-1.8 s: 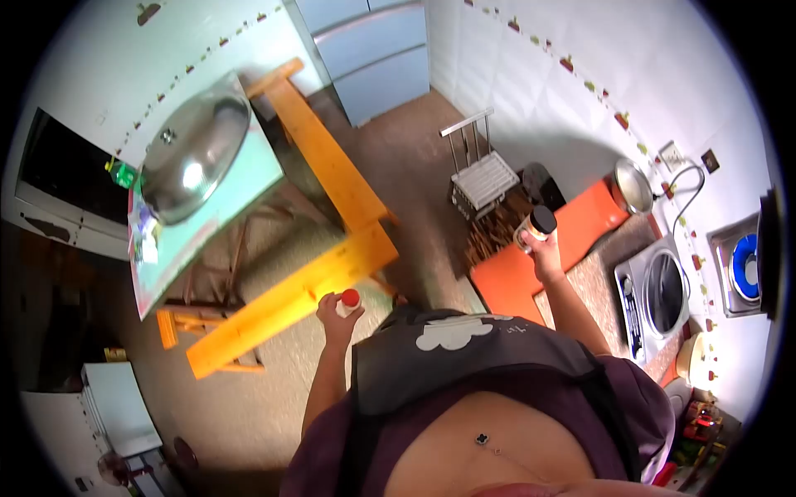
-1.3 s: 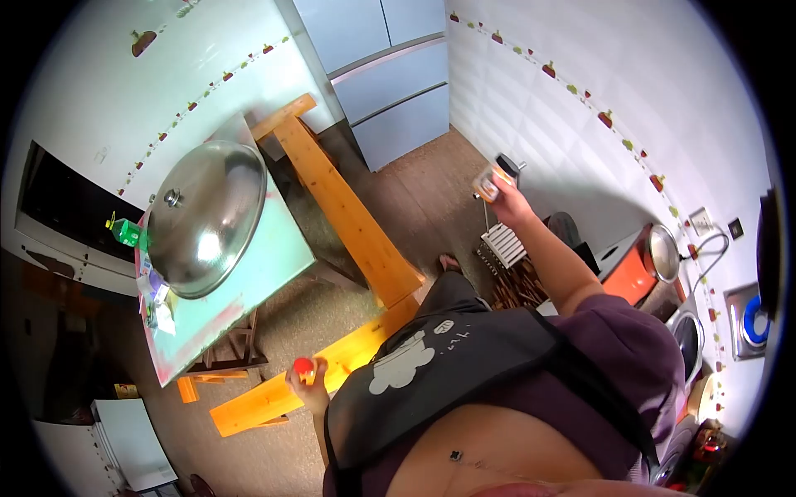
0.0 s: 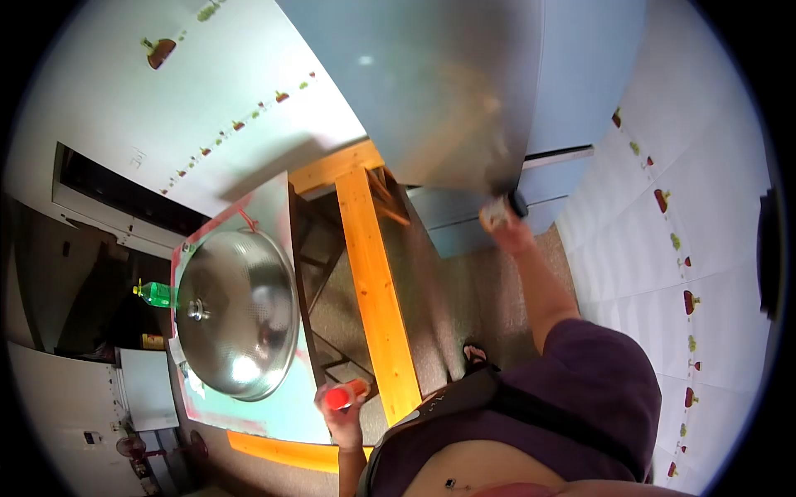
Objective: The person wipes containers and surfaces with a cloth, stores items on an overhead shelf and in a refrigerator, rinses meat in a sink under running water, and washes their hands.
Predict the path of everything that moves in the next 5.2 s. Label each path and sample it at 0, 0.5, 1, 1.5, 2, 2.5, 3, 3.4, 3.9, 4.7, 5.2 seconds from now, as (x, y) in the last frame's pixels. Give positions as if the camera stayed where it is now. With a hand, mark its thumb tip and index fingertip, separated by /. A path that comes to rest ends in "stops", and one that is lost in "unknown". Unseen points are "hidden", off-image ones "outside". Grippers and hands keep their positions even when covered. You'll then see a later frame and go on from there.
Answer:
jar with black lid: (504, 211) (569, 313) (602, 98) outside (420, 42) (337, 116) (336, 120) (353, 101) hidden hidden hidden
small spice bottle with red cap: (346, 395) (393, 337) (284, 266) (300, 276) (305, 258) (308, 259) (310, 262) (327, 273) (351, 330) (345, 412) outside
pale blue refrigerator door: (429, 81) (352, 44) (242, 52) (246, 74) (263, 127) (273, 125) (196, 70) (204, 48) outside (419, 74) (274, 362)
left hand: (363, 397)/(338, 389) (403, 342)/(377, 267) (291, 288)/(255, 229) (304, 300)/(280, 242) (305, 279)/(291, 241) (310, 276)/(290, 238) (315, 281)/(294, 235) (335, 295)/(294, 226) (365, 352)/(324, 305) (368, 409)/(328, 389) outside
right hand: (510, 225)/(499, 205) (557, 321)/(565, 291) (591, 120)/(585, 60) outside (421, 44)/(409, 28) (352, 130)/(327, 89) (351, 147)/(347, 108) (396, 151)/(384, 115) (464, 259)/(433, 198) (489, 50)/(536, 20) (383, 491)/(362, 489)

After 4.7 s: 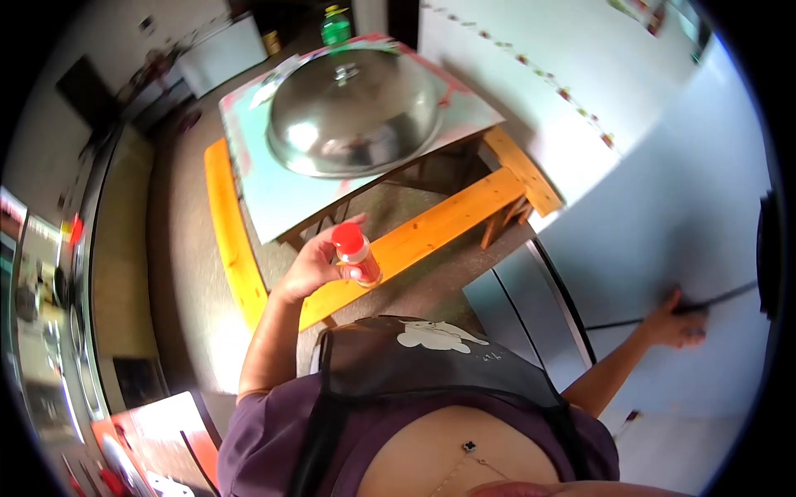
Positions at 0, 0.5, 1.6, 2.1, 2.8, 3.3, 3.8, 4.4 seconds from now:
small spice bottle with red cap: (356, 255) (198, 317) (112, 280) (127, 174) (229, 124) (239, 113) stops
pale blue refrigerator door: (647, 230) (687, 225) stops
left hand: (361, 275)/(363, 228) (213, 328)/(191, 302) (130, 344)/(123, 346) (111, 287)/(111, 288) (109, 185)/(111, 180) (121, 169)/(120, 166) (121, 222)/(123, 225) (116, 277)/(119, 280)
right hand: (677, 284)/(707, 318) (251, 316)/(244, 295) (117, 287)/(116, 278) (126, 182)/(133, 172) (229, 126)/(235, 125) (206, 133)/(210, 129) (166, 156)/(169, 154) (109, 201)/(110, 201)

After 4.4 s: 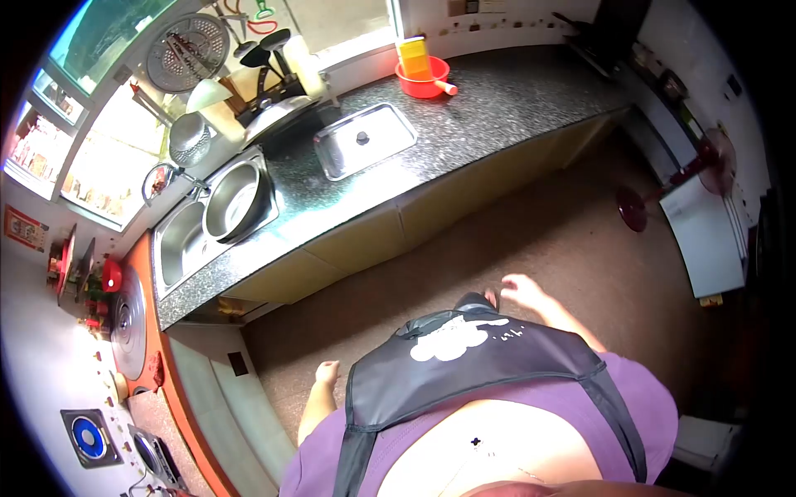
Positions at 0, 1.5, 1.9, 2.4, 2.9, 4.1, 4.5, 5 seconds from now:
dark red cleaning cloth: (157, 369) (157, 369) (157, 369) (157, 369) (154, 367) (134, 326) (128, 338) (127, 301)
left hand: (338, 360)/(337, 363) (403, 390)/(408, 390) (285, 435)/(287, 433) (236, 437)/(239, 438) (163, 456)/(167, 454) (119, 327)/(114, 324) (122, 323)/(119, 322) (122, 321)/(120, 320)
right hand: (502, 295)/(503, 280) (271, 237)/(256, 231) (207, 292)/(198, 286) (156, 364)/(151, 368) (152, 358)/(149, 365) (132, 328)/(131, 330) (126, 343)/(124, 347) (120, 300)/(122, 296)

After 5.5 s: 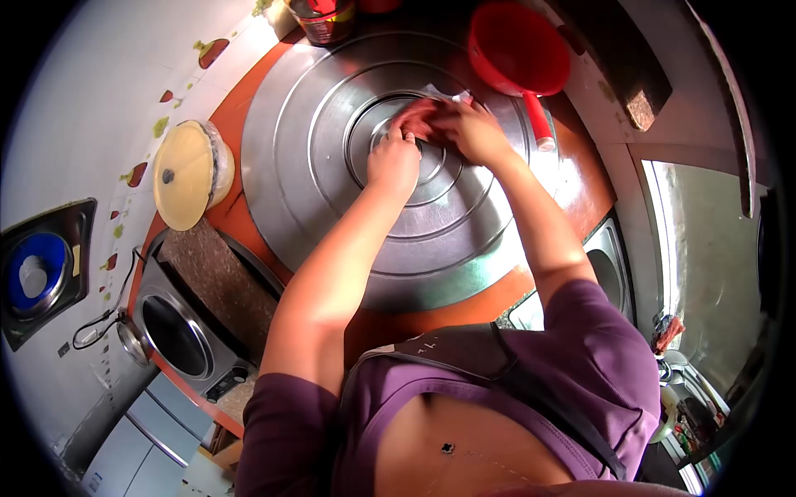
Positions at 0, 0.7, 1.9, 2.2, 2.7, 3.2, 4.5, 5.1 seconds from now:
dark red cleaning cloth: (423, 119) (275, 115) (332, 55) (381, 61) (455, 43) (517, 38) (571, 198) (539, 218)
red plastic water scoop: (517, 51) (517, 51) (493, 15) (308, 75) (278, 155) (321, 160) (356, 188) (346, 199)
left hand: (414, 142)/(400, 142) (424, 141)/(424, 143) (467, 22)/(474, 28) (276, 138)/(286, 114) (259, 219)/(264, 192) (302, 224)/(306, 199) (334, 253)/(338, 223) (329, 263)/(329, 235)
right hand: (451, 132)/(438, 123) (281, 129)/(277, 118) (395, 50)/(391, 47) (380, 36)/(376, 31) (481, 48)/(476, 32) (508, 43)/(510, 34) (569, 221)/(576, 202) (536, 244)/(534, 224)

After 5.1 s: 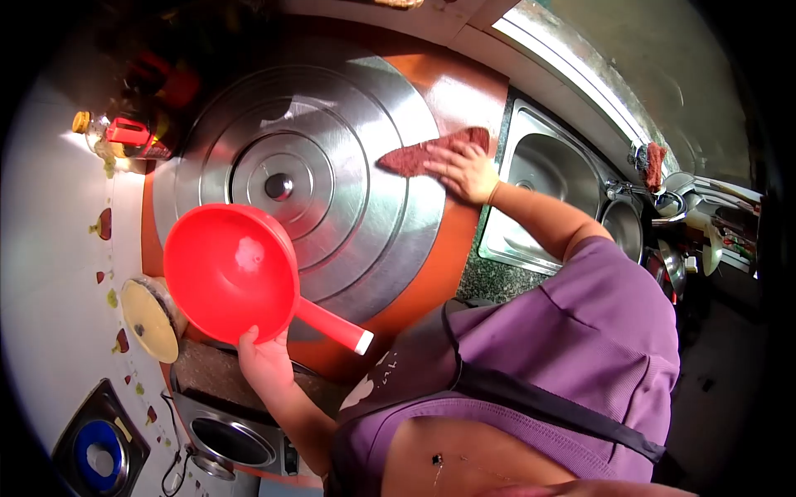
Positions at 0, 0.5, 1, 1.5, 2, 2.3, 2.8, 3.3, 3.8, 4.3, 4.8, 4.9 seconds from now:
dark red cleaning cloth: (432, 154) (480, 81) (389, 172) (306, 59) (479, 153) (460, 282) (572, 296) (601, 211) (605, 201) (601, 202) (599, 219) (598, 231)
red plastic water scoop: (233, 273) (245, 213) (192, 154) (209, 140) (231, 98) (231, 98) (231, 98) (231, 98) (231, 98) (229, 99) (570, 198) (597, 220)
chrome gooseneck faucet: hidden hidden hidden hidden hidden hidden (634, 214) (646, 191) (659, 213) stops
left hand: (252, 328)/(247, 304) (253, 268)/(245, 251) (211, 185)/(206, 181) (221, 175)/(216, 169) (258, 175)/(226, 198) (358, 342)/(320, 326) (432, 384)/(423, 366) (478, 357)/(465, 342) (415, 177)/(400, 168) (268, 88)/(279, 95) (560, 266)/(555, 261) (577, 268)/(571, 264)
right hand: (444, 179)/(426, 164) (494, 86)/(479, 67) (406, 189)/(381, 180) (296, 51)/(295, 43) (493, 167)/(492, 139) (472, 300)/(462, 281) (579, 300)/(582, 286) (611, 203)/(615, 187) (619, 194)/(615, 180) (619, 211)/(624, 207) (610, 227)/(611, 224) (608, 235)/(609, 231)

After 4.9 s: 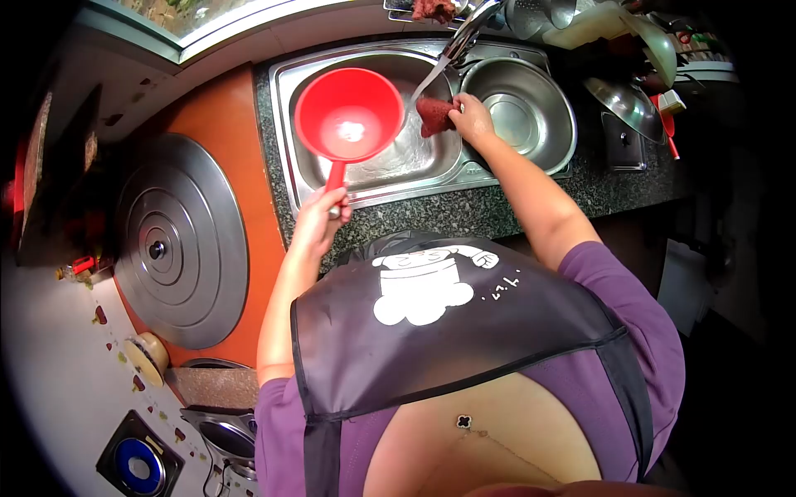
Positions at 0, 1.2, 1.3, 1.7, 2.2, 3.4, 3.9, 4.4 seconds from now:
dark red cleaning cloth: (435, 116) (438, 155) (438, 155) (437, 155) (435, 157) (426, 161) (409, 150) (386, 121)
red plastic water scoop: (350, 116) (401, 120) (398, 111) (387, 108) (339, 117) (115, 183) (103, 199) (96, 193)
left hand: (341, 187)/(346, 184) (360, 184)/(367, 176) (361, 180)/(368, 175) (364, 173)/(363, 162) (331, 206)/(308, 182) (179, 195)/(152, 200) (141, 172)/(133, 189) (298, 81)/(301, 71)
right hand: (452, 111)/(456, 106) (452, 163)/(453, 156) (452, 164)/(453, 157) (452, 166)/(453, 158) (451, 167)/(452, 158) (447, 168)/(449, 162) (428, 147)/(431, 140) (404, 110)/(400, 107)

